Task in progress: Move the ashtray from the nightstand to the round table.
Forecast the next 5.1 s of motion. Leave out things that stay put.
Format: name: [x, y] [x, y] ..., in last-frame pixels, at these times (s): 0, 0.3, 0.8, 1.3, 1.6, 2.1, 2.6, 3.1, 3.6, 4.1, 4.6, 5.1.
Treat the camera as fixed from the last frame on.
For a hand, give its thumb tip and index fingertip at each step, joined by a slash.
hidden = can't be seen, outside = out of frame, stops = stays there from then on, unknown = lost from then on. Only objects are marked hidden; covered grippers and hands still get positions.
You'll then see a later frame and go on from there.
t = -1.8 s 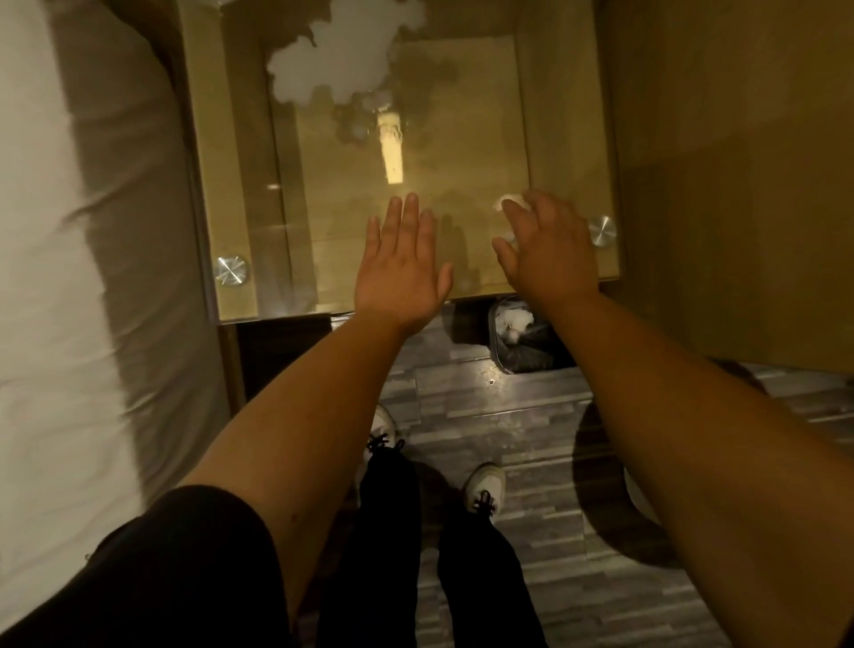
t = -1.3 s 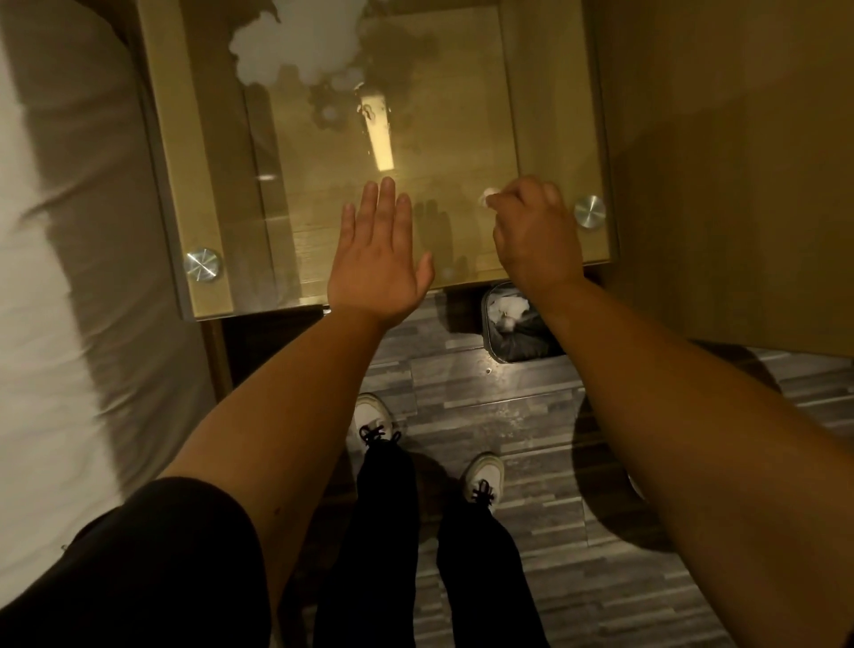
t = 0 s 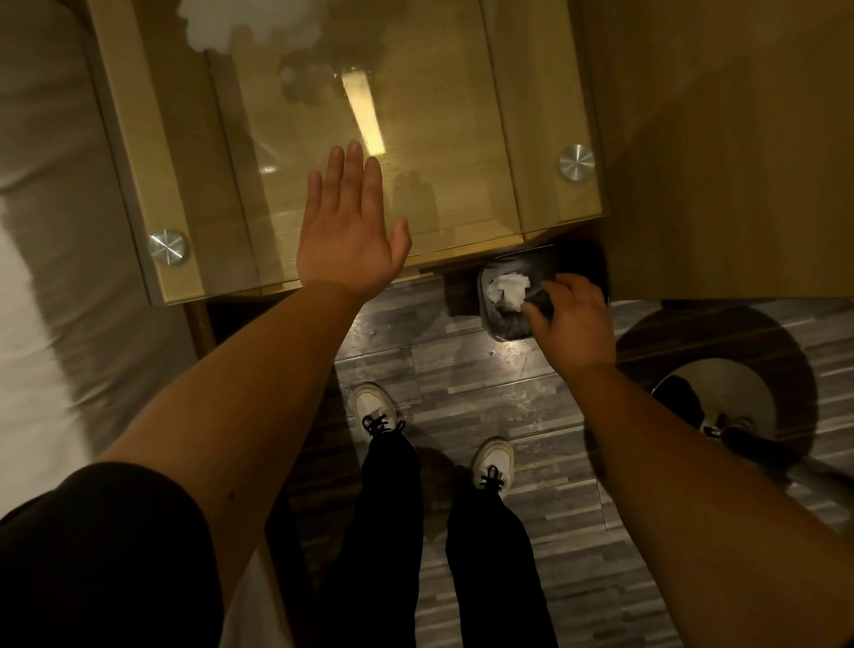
left hand: [400, 214]/[365, 158] [400, 213]/[365, 158] [394, 211]/[357, 151] [208, 125]/[128, 41] [131, 68]/outside outside outside outside outside unknown
right hand: [527, 309]/[546, 289] [523, 297]/[539, 285] [505, 262]/[527, 242] [311, 128]/[341, 32] [196, 28]/outside outside outside outside outside unknown

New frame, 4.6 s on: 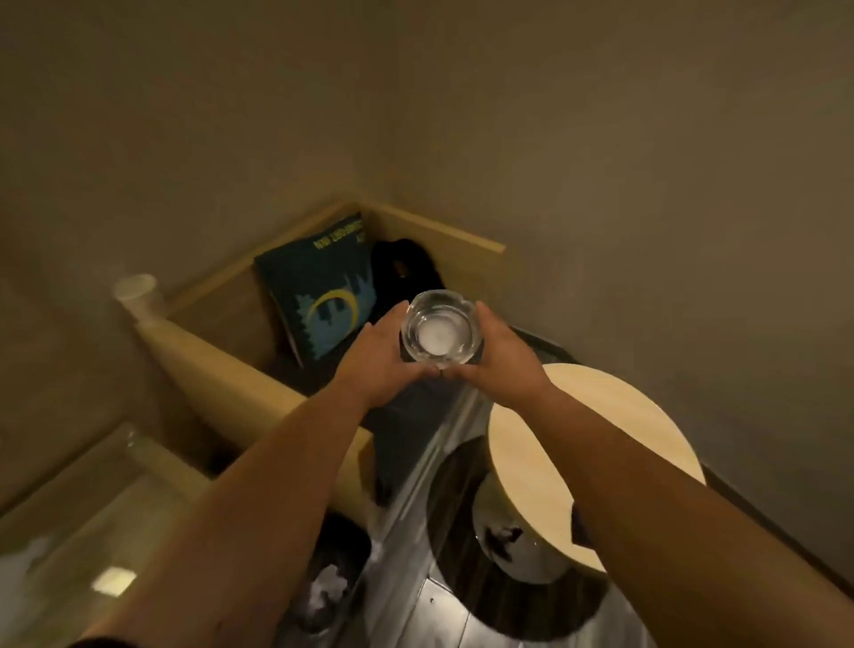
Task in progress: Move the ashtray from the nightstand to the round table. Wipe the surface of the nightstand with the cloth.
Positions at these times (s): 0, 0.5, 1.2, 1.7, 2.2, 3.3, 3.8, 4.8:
clear glass ashtray: [440, 329] [633, 345] [622, 376] [595, 426] [589, 434] stops
dark folded cloth: [582, 526] [582, 526] [582, 526] [582, 526] [582, 526] [582, 526] [582, 526] [586, 570]
left hand: [450, 366]/[418, 303] [640, 378]/[618, 319] [623, 393]/[612, 350] [597, 440]/[591, 403] [593, 446]/[583, 409] [584, 455]/[575, 409] [623, 495]/[619, 462] [579, 594]/[587, 545]
right hand: [433, 369]/[468, 301] [632, 381]/[668, 323] [617, 396]/[649, 363] [591, 443]/[620, 416] [588, 450]/[616, 422] [594, 457]/[623, 427] [666, 478]/[685, 456] [657, 559]/[665, 521]

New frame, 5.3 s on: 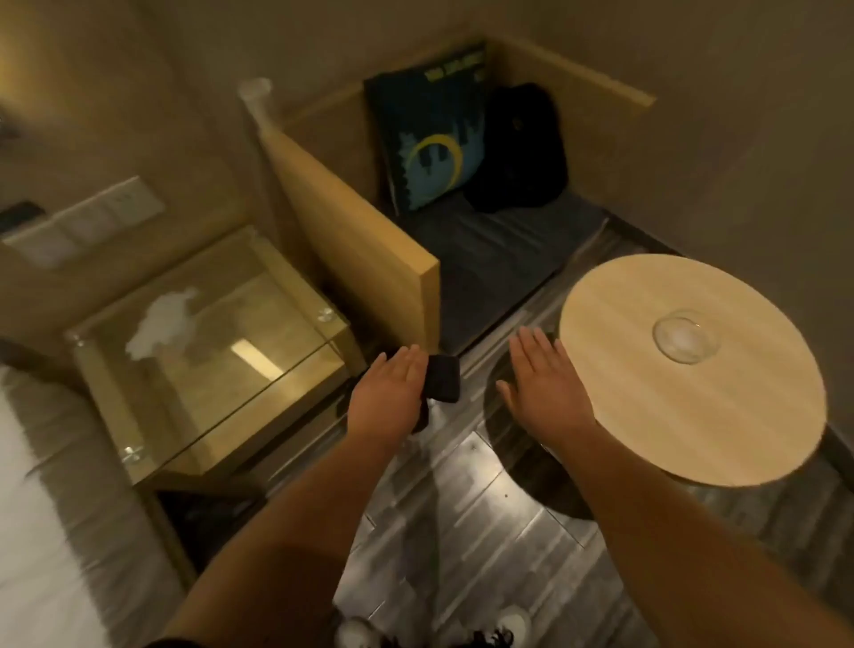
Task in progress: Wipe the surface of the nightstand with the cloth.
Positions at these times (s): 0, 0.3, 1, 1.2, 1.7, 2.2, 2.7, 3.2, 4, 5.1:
dark folded cloth: [427, 382] [255, 407] [113, 386] [127, 367] [136, 356] [59, 308] [84, 326] [105, 350] [160, 442] [63, 288]
left hand: [417, 383]/[423, 335] [239, 412]/[236, 365] [102, 399]/[91, 371] [112, 385]/[101, 357] [130, 367]/[123, 348] [49, 324]/[43, 310] [111, 317]/[90, 308] [133, 344]/[113, 331] [192, 438]/[171, 425] [66, 291]/[69, 304]
right hand: [497, 376]/[513, 331] [313, 370]/[322, 321] [153, 345]/[145, 309] [177, 326]/[167, 298] [205, 324]/[211, 299] [203, 324]/[218, 305] [208, 324]/[221, 305] [212, 325]/[218, 304] stops

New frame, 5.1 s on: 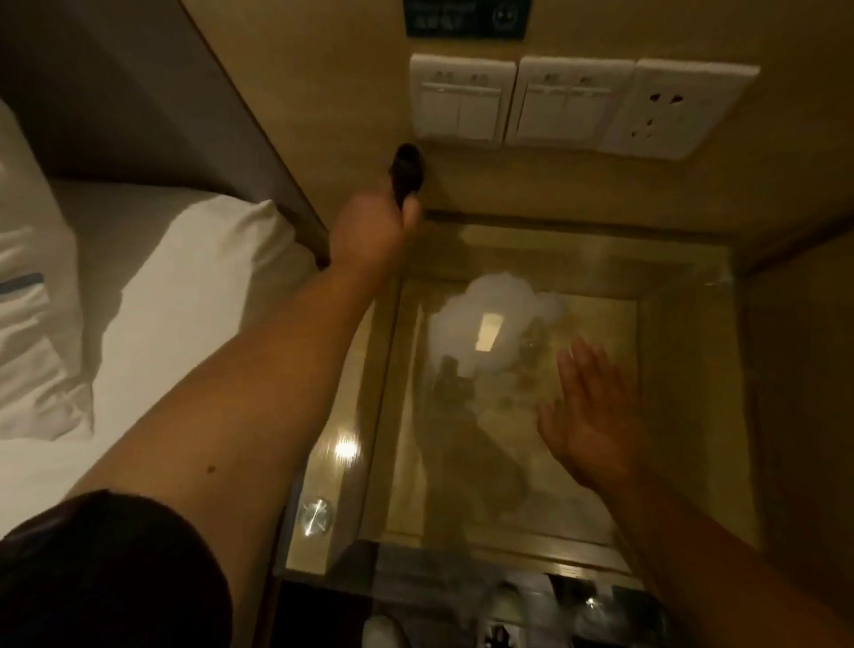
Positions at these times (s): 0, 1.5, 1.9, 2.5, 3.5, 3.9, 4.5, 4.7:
dark folded cloth: [406, 175] [421, 398] [413, 498] [408, 593] [444, 209] [481, 243] [463, 367] [459, 435]
left hand: [407, 189]/[393, 205] [460, 430]/[452, 372] [450, 549]/[444, 476] outside/[445, 579] [453, 178]/[449, 195] [520, 261]/[515, 217] [509, 392]/[499, 339] [510, 469]/[496, 408]
right hand: [543, 404]/[565, 359] [546, 406]/[565, 356] [546, 405]/[565, 350] [548, 406]/[566, 353] [586, 396]/[605, 357] stops

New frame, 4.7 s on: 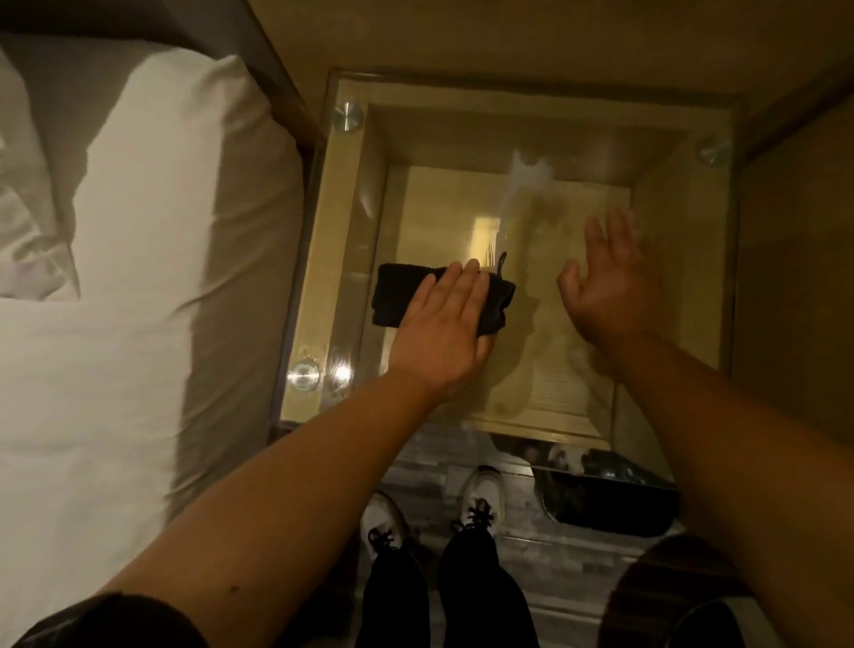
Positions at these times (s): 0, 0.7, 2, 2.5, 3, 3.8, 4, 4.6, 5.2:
dark folded cloth: [442, 298] [438, 429] [458, 174] [513, 106] [494, 225] [466, 434] [465, 448] [518, 471] [582, 77]
left hand: [489, 326]/[479, 274] [484, 468]/[473, 406] [447, 123]/[456, 149] [562, 127]/[557, 79] [543, 251]/[538, 199] [512, 477]/[507, 417] [513, 493]/[507, 433] [516, 450]/[526, 466] [630, 101]/[616, 70]
right hand: [571, 262]/[595, 221] [574, 261]/[597, 221] [617, 306]/[633, 268] [617, 306]/[634, 270] [616, 308]/[634, 264] [621, 310]/[638, 266] [621, 310]/[638, 265] [626, 310]/[635, 269] [639, 326]/[640, 286]

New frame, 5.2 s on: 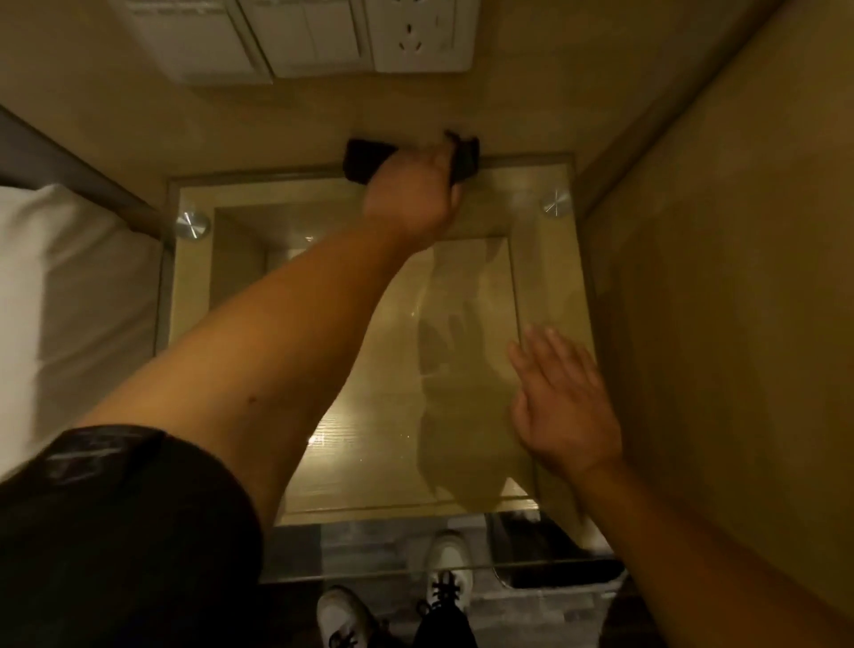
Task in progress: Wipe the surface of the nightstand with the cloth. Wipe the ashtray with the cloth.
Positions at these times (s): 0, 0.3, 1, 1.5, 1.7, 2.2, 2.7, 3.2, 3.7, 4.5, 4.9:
dark folded cloth: [410, 160] [417, 184] [414, 492] [403, 568] [397, 577] outside outside outside outside outside outside
left hand: [458, 178]/[443, 148] [460, 211]/[454, 164] [457, 552]/[450, 475] [447, 640]/[439, 556] outside/[438, 566] [389, 619]/[414, 642] outside outside unknown
right hand: [519, 390]/[516, 345] [520, 389]/[514, 344] [521, 394]/[516, 347] [510, 434]/[514, 381] [503, 450]/[513, 395] [515, 508]/[533, 445] outside unknown

